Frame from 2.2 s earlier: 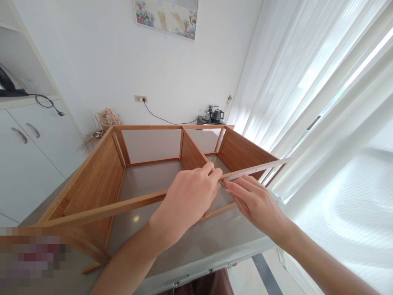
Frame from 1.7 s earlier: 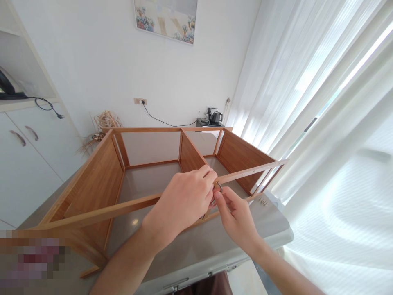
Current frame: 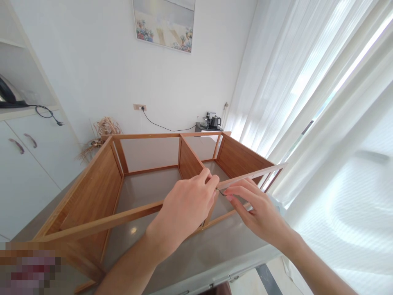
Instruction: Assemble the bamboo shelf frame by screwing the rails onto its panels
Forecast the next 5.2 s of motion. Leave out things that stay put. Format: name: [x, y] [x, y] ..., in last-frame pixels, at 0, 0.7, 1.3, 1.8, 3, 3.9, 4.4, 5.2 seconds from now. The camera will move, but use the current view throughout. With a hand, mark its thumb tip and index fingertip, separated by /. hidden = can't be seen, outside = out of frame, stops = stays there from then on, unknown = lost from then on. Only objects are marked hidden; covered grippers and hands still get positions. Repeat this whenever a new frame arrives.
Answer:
left hand: [214, 189]/[211, 190] [213, 190]/[211, 192] [211, 190]/[212, 184] [213, 191]/[214, 180] stops

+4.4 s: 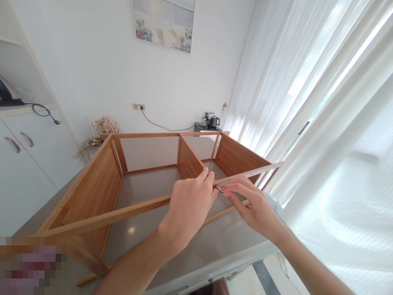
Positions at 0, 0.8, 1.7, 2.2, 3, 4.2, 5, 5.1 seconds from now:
left hand: [213, 189]/[212, 175] [213, 189]/[212, 176] [213, 188]/[211, 174] [209, 190]/[212, 174] [200, 190]/[212, 172] [213, 188]/[212, 174] stops
right hand: [230, 195]/[221, 193] [228, 193]/[220, 192] [225, 193]/[220, 192] [219, 199]/[211, 197] [216, 200]/[210, 202] [229, 198]/[220, 196] stops

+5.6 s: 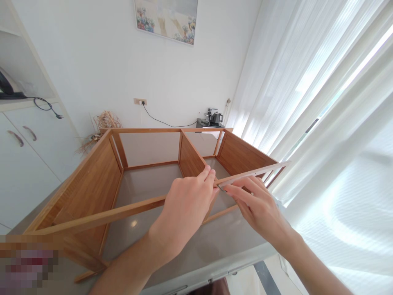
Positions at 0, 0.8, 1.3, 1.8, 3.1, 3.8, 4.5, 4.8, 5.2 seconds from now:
right hand: [236, 194]/[225, 192] [222, 199]/[215, 194] [219, 199]/[213, 195] [219, 199]/[212, 196] [235, 192]/[222, 190] [235, 192]/[224, 191] [233, 192]/[225, 194] stops

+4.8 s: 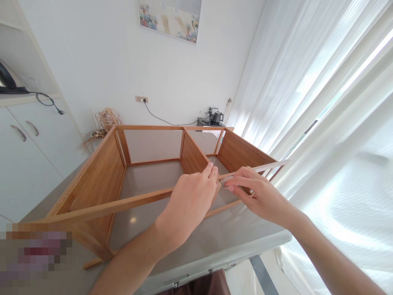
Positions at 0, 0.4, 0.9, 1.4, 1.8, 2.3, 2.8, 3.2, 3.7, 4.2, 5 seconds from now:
small metal hex key: [223, 184] [224, 185] [225, 185] [225, 185] [237, 185] [232, 186] [226, 187] [224, 185] stops
right hand: [233, 188]/[225, 189] [234, 188]/[224, 190] [232, 189]/[225, 193] [235, 191]/[226, 191] [238, 186]/[238, 193] [238, 188]/[238, 199] [233, 190]/[226, 190] [232, 192]/[225, 190] [229, 190]/[223, 188] [227, 190]/[222, 188] [226, 190]/[222, 192]

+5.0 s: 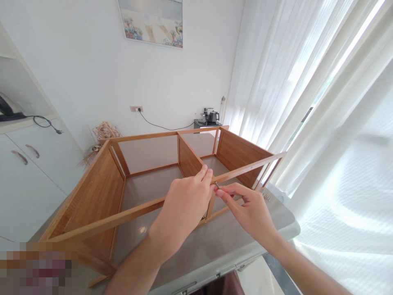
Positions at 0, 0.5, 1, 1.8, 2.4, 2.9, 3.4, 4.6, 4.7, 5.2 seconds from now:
right hand: [221, 192]/[218, 194] [218, 193]/[211, 192] [231, 192]/[220, 186] [227, 194]/[218, 189] [228, 192]/[221, 188] [227, 191]/[222, 190] [225, 192]/[220, 189] [220, 193]/[219, 188] [219, 194]/[217, 192] [223, 199]/[214, 190]

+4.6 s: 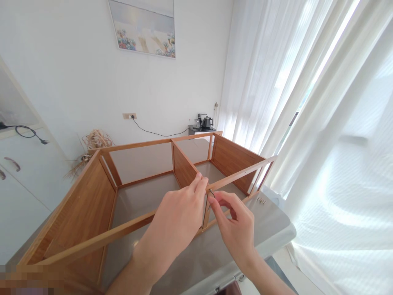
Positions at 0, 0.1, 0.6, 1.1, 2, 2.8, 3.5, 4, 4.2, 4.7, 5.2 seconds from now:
small metal hex key: [212, 193] [210, 194] [210, 194] [204, 197] [212, 193] [225, 197] [216, 193] [212, 193] stops
left hand: [200, 196]/[207, 180] [200, 194]/[207, 181] [201, 192]/[209, 184] [182, 184]/[193, 172] [204, 192]/[208, 179] stops
right hand: [215, 200]/[214, 196] [214, 202]/[211, 200] [218, 206]/[209, 198] [214, 204]/[210, 197] [216, 189]/[218, 195] [233, 202]/[232, 197] [224, 198]/[219, 193] [222, 201]/[214, 198] [222, 201]/[214, 199] [219, 200]/[215, 198] [213, 200]/[211, 201]

